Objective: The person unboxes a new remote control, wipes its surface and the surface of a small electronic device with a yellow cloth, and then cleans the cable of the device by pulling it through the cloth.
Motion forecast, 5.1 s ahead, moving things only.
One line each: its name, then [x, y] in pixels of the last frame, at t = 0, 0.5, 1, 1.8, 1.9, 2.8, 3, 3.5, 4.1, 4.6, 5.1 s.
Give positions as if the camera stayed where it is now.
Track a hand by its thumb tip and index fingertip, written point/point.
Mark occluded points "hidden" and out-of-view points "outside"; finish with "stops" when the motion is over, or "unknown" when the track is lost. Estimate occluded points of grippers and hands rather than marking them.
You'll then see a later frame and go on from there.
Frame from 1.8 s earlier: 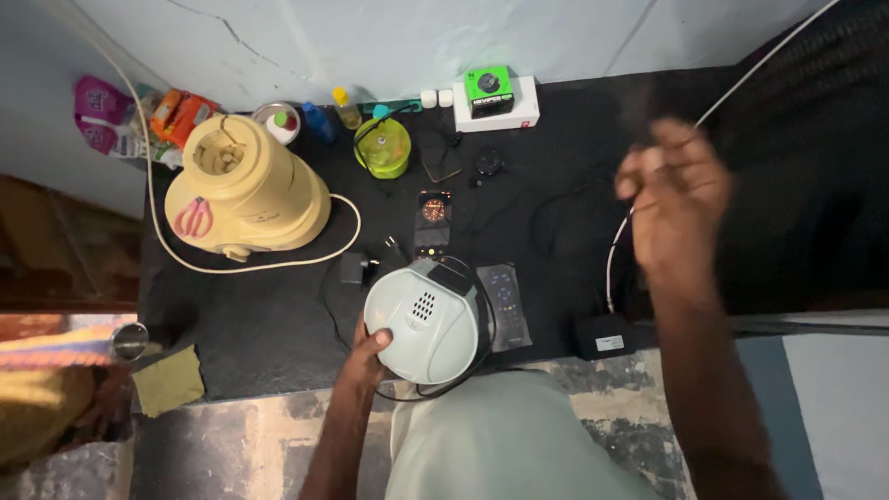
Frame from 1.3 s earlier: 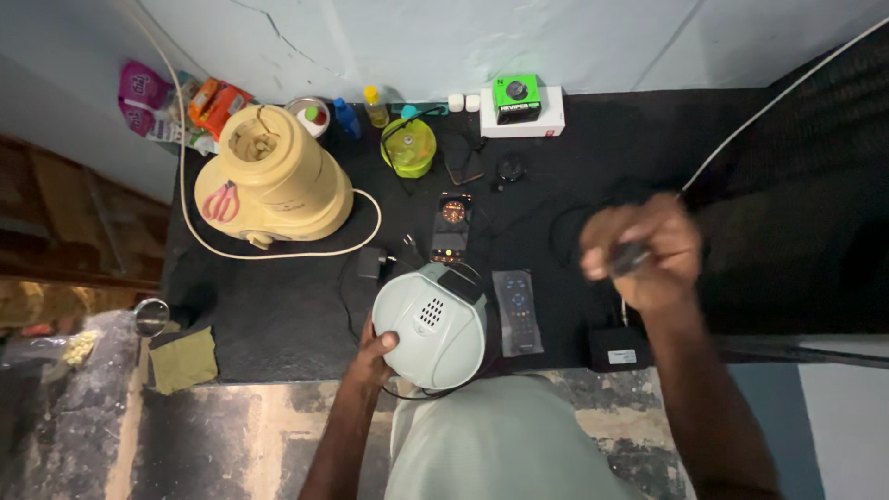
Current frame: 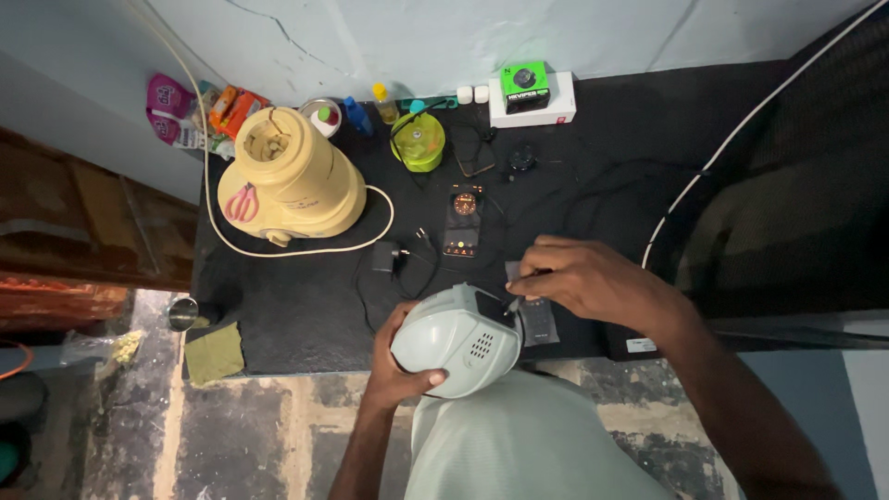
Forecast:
pale grey-green round electronic device: [457, 343] [466, 357] [465, 358] [473, 354] [474, 353] [474, 348] [480, 346] [484, 318] [578, 323] [579, 329] [624, 245]
black connector cable: [518, 301] [525, 321] [523, 324] [535, 323] [534, 322] [553, 290] [611, 193] [610, 183] [610, 183] [611, 179] [655, 114]
left hand: [441, 375]/[433, 310] [449, 390]/[444, 325] [448, 382]/[446, 322] [452, 386]/[455, 321] [454, 386]/[455, 321] [457, 373]/[456, 311] [460, 372]/[458, 307] [466, 331]/[456, 287] [523, 300]/[537, 281] [606, 167]/[607, 163] [493, 137]/[481, 133]
right hand: [535, 299]/[512, 291] [546, 315]/[516, 314] [541, 321]/[516, 314] [562, 319]/[528, 312] [568, 320]/[533, 314] [575, 275]/[560, 247] [676, 165]/[675, 154] [637, 210]/[622, 209] [594, 351]/[599, 312] [617, 353]/[618, 318] [663, 272]/[646, 245]

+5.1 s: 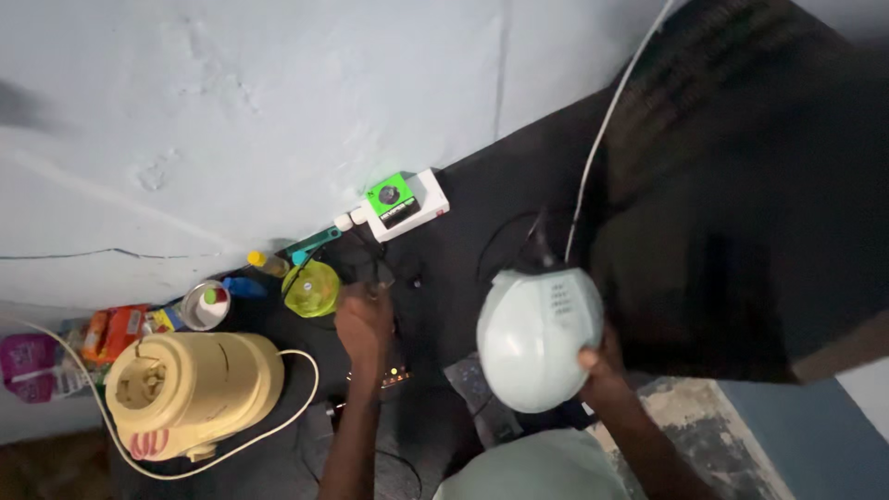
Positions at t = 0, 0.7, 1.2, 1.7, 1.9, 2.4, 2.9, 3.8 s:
pale grey-green round electronic device: [539, 339] [543, 327] [462, 302] [466, 242] [468, 238] [460, 206] [479, 215] [475, 245]
black connector cable: [497, 236] [504, 215] [518, 92] [536, 79] [552, 91] [560, 63] stops
left hand: [382, 286]/[371, 285] [472, 232]/[492, 263] [515, 136]/[504, 130] [502, 104]/[518, 63] [511, 140]/[525, 94] [460, 198]/[420, 200] [433, 204]/[453, 197] [459, 196]/[470, 199]
right hand: [579, 358]/[560, 326] [592, 331]/[556, 307] [471, 297]/[479, 271] [470, 223]/[493, 231] [465, 221]/[486, 226] [475, 197]/[475, 196] [497, 206]/[497, 200] [506, 241]/[494, 225]

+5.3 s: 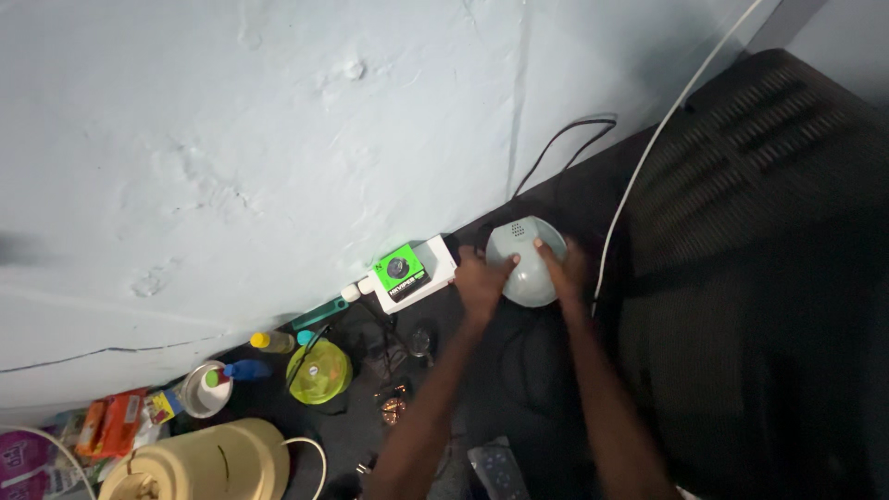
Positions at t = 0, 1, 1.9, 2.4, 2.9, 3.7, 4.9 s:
black power cord with two-pin plug: hidden hidden outside [514, 474] [489, 471] outside outside
left hand: [519, 258]/[482, 256] [482, 262]/[463, 262] [522, 395]/[527, 381] outside outside outside outside
right hand: [539, 241]/[554, 239] [541, 265]/[557, 254] [515, 466]/[510, 463] [551, 469]/[533, 469] [560, 403]/[538, 413] outside/[537, 487] outside

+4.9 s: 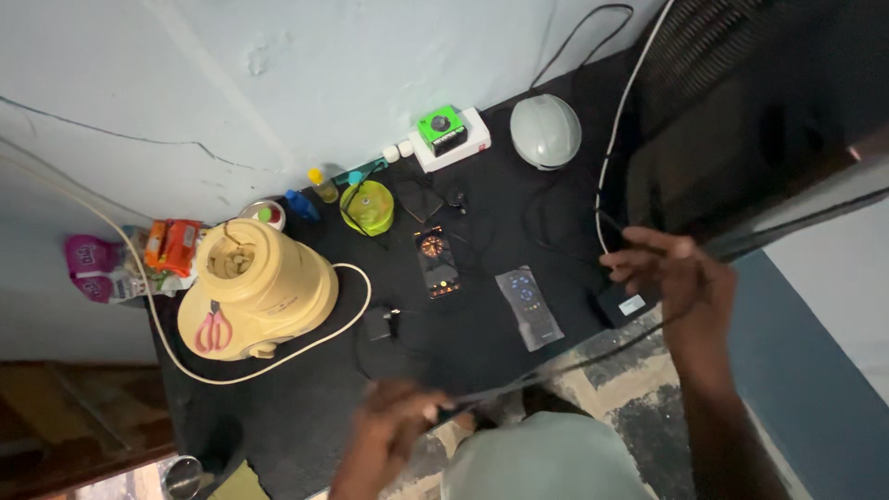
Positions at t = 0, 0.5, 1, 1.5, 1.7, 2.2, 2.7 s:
black power cord with two-pin plug: [556, 371] [529, 402] outside [468, 404] [456, 398] [383, 353] [189, 280]
left hand: [418, 421]/[441, 398] [436, 375]/[446, 362] outside outside outside [182, 472]/[160, 491] outside
right hand: [683, 246]/[633, 240] [569, 374]/[552, 357] [554, 313]/[551, 298] [583, 306]/[586, 302] [572, 313]/[572, 307] [509, 276]/[475, 267] [313, 232]/[294, 206]

